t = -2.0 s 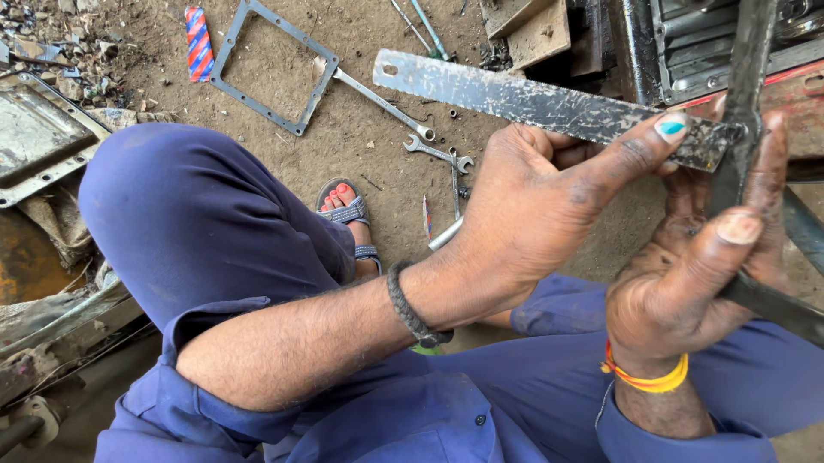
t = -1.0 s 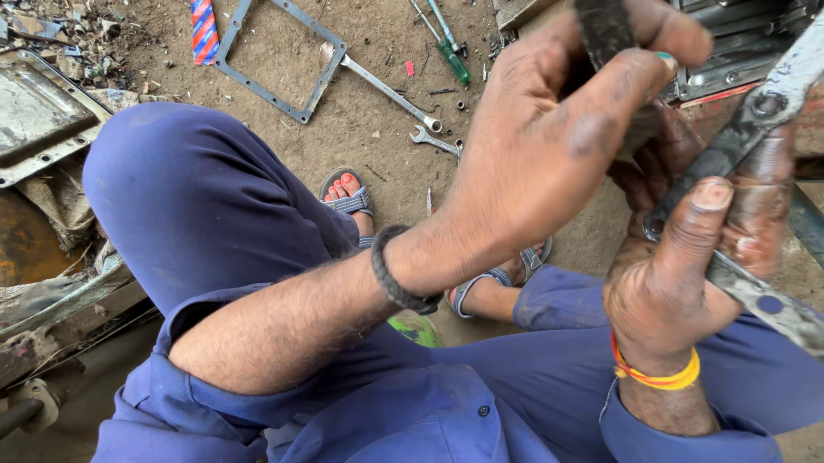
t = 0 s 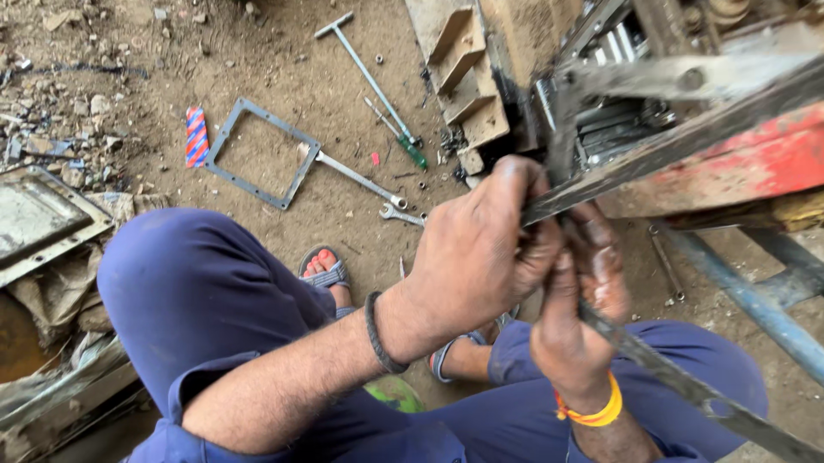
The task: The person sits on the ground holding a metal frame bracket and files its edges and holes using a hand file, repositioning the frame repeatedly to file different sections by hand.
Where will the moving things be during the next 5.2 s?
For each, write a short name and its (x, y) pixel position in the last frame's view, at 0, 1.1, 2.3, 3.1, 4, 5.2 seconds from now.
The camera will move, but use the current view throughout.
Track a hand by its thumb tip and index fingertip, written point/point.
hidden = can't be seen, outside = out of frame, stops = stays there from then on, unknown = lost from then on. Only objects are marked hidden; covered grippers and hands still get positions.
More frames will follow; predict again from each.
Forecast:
flat steel hacksaw blade: (682, 141) (427, 79) (390, 88) hidden (511, 128) (538, 155)
dark metal gasket frame with bolt holes: (566, 154) (545, 194) (550, 191) (585, 217) (583, 228) (520, 163)
left hand: (552, 232)/(531, 194) (500, 104)/(501, 94) (458, 93)/(440, 99) (521, 161)/(512, 177) (600, 175)/(581, 162) (599, 240)/(586, 229)
right hand: (567, 260)/(580, 221) (574, 264)/(556, 217) (732, 243)/(663, 234) (609, 238)/(575, 237) (613, 243)/(589, 252) (628, 241)/(618, 253)

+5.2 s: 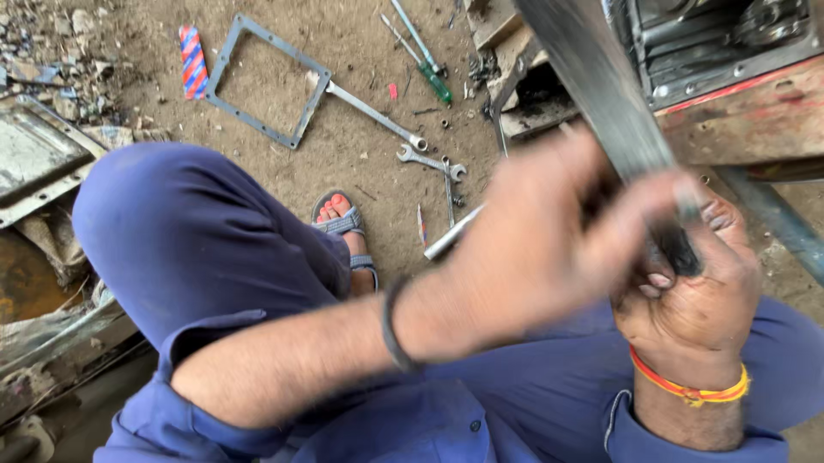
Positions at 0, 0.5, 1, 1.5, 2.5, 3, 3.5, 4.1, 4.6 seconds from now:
flat steel hacksaw blade: (599, 84) (629, 89) (673, 99) (641, 107) (756, 182) (570, 224) (523, 124) (540, 60) (569, 87)
dark metal gasket frame with bolt holes: (566, 96) (574, 82) (582, 91) (576, 96) (533, 133) (580, 121) (679, 158) (672, 131) (682, 118)
left hand: (669, 198)/(649, 182) (696, 206)/(632, 200) (700, 224)/(603, 220) (698, 227)/(664, 216) (671, 242)/(695, 183) (672, 251)/(670, 213) (633, 178)/(651, 157) (628, 97)/(617, 101) (683, 163)/(654, 156)
right hand: (692, 197)/(677, 211) (684, 192)/(653, 206) (715, 190)/(673, 202) (706, 196)/(657, 217) (651, 197)/(636, 188) (651, 162)/(624, 171) (733, 161)/(672, 181) (755, 173)/(693, 173) (760, 182)/(699, 195)

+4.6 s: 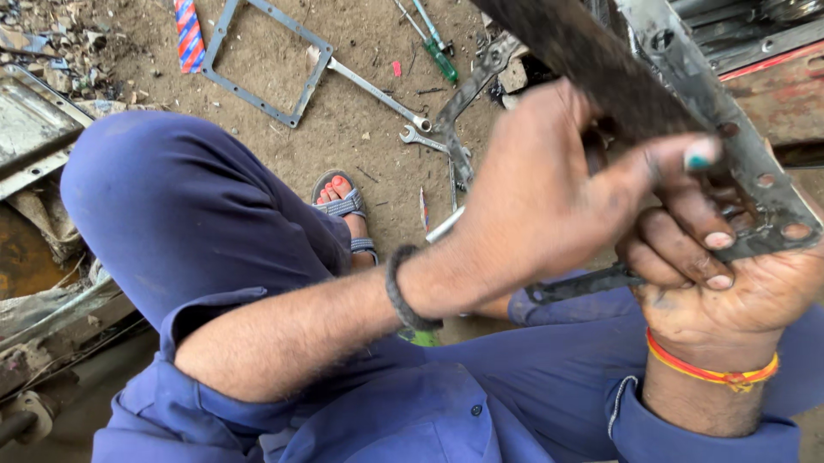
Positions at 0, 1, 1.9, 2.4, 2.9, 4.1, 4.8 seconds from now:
flat steel hacksaw blade: (586, 58) (572, 63) (598, 93) (648, 85) (725, 99) (750, 112) (682, 107)
dark metal gasket frame with bolt holes: (702, 96) (746, 105) (739, 107) (721, 130) (603, 82) (526, 87) (574, 89)
left hand: (707, 140)/(674, 134) (733, 148)/(709, 135) (742, 198)/(714, 172) (710, 195)/(692, 170) (737, 229)/(700, 177) (707, 224)/(713, 150) (713, 220)/(645, 170)
right hand: (781, 166)/(716, 178) outside/(704, 172) outside/(697, 158) (789, 180)/(695, 153) (714, 181)/(678, 190) (743, 166)/(666, 190) (722, 174)/(651, 172)

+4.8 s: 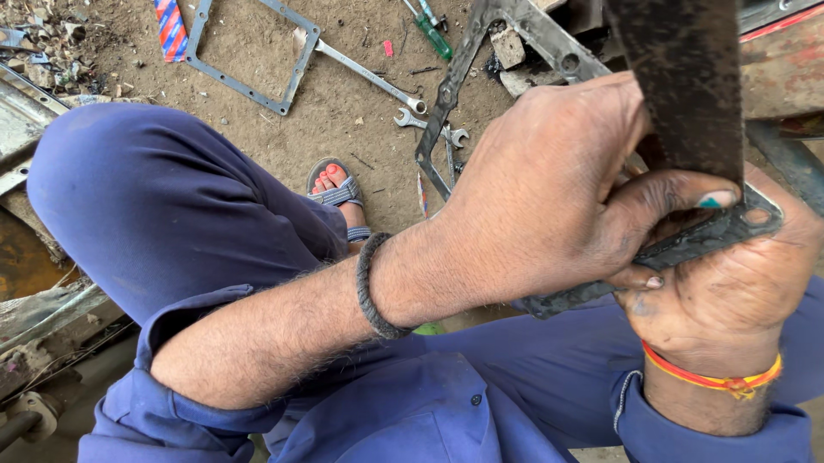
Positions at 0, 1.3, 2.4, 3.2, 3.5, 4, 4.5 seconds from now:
flat steel hacksaw blade: (685, 77) (709, 83) (680, 80) (687, 93) (720, 102) (749, 140) (750, 183)
dark metal gasket frame with bolt holes: (569, 62) (570, 54) (580, 48) (584, 59) (579, 68) (574, 87) (566, 90)
left hand: (718, 199)/(645, 147) (712, 203)/(657, 138) (718, 194)/(642, 138) (713, 212)/(609, 177) (720, 228)/(681, 157) (707, 262)/(767, 145) (684, 266)/(737, 160)
right hand: (729, 148)/(652, 149) (780, 147)/(670, 142) (775, 158)/(676, 136) (688, 168)/(648, 155) (675, 176)/(643, 154) (631, 214)/(653, 170) (761, 162)/(685, 166)

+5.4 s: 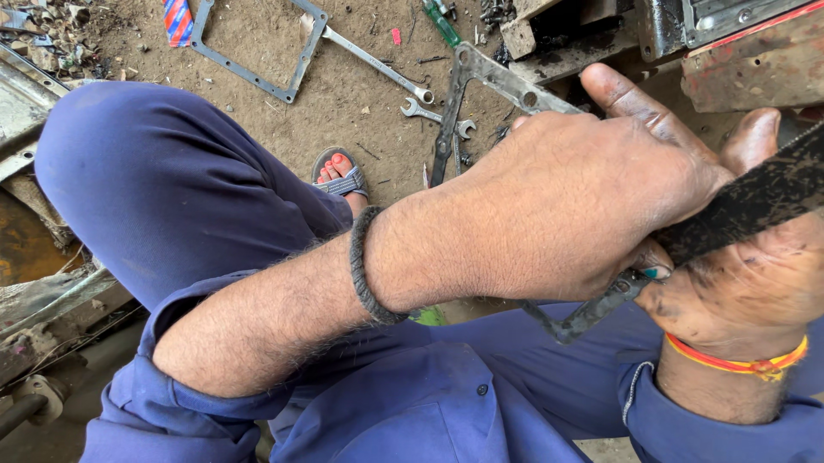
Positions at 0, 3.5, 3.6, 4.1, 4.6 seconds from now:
flat steel hacksaw blade: (753, 199) hidden hidden outside outside
dark metal gasket frame with bolt holes: (534, 100) hidden outside outside (792, 74)
left hand: (633, 239)/(736, 140) (615, 87)/(618, 80) (650, 116)/(666, 110) (674, 139)/(676, 171) (686, 132)/(714, 110)

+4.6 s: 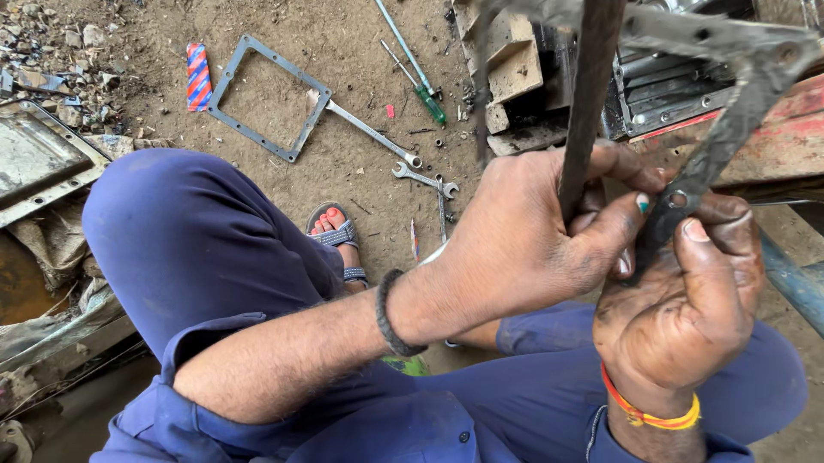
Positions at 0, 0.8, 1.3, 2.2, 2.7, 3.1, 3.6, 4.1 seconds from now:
flat steel hacksaw blade: (590, 90) (588, 112) (514, 143) (631, 92) (641, 62) (649, 64) (660, 68) (634, 99)
dark metal gasket frame with bolt holes: (702, 161) (708, 92) (708, 156) (657, 207) (666, 203) (688, 203) (681, 196) (680, 204)
left hand: (625, 202)/(645, 185) (672, 209)/(646, 218) (616, 175)/(638, 146) (603, 89)/(585, 72) (651, 92)/(599, 57) (670, 97)/(626, 41) (621, 145)/(620, 97) (667, 171)/(651, 149)
right hand: (694, 234)/(676, 220) (665, 205)/(683, 201) (713, 209)/(689, 209) (643, 241)/(681, 154) (647, 268)/(688, 111) (669, 275)/(709, 123) (663, 269)/(699, 126) (662, 267)/(703, 124)

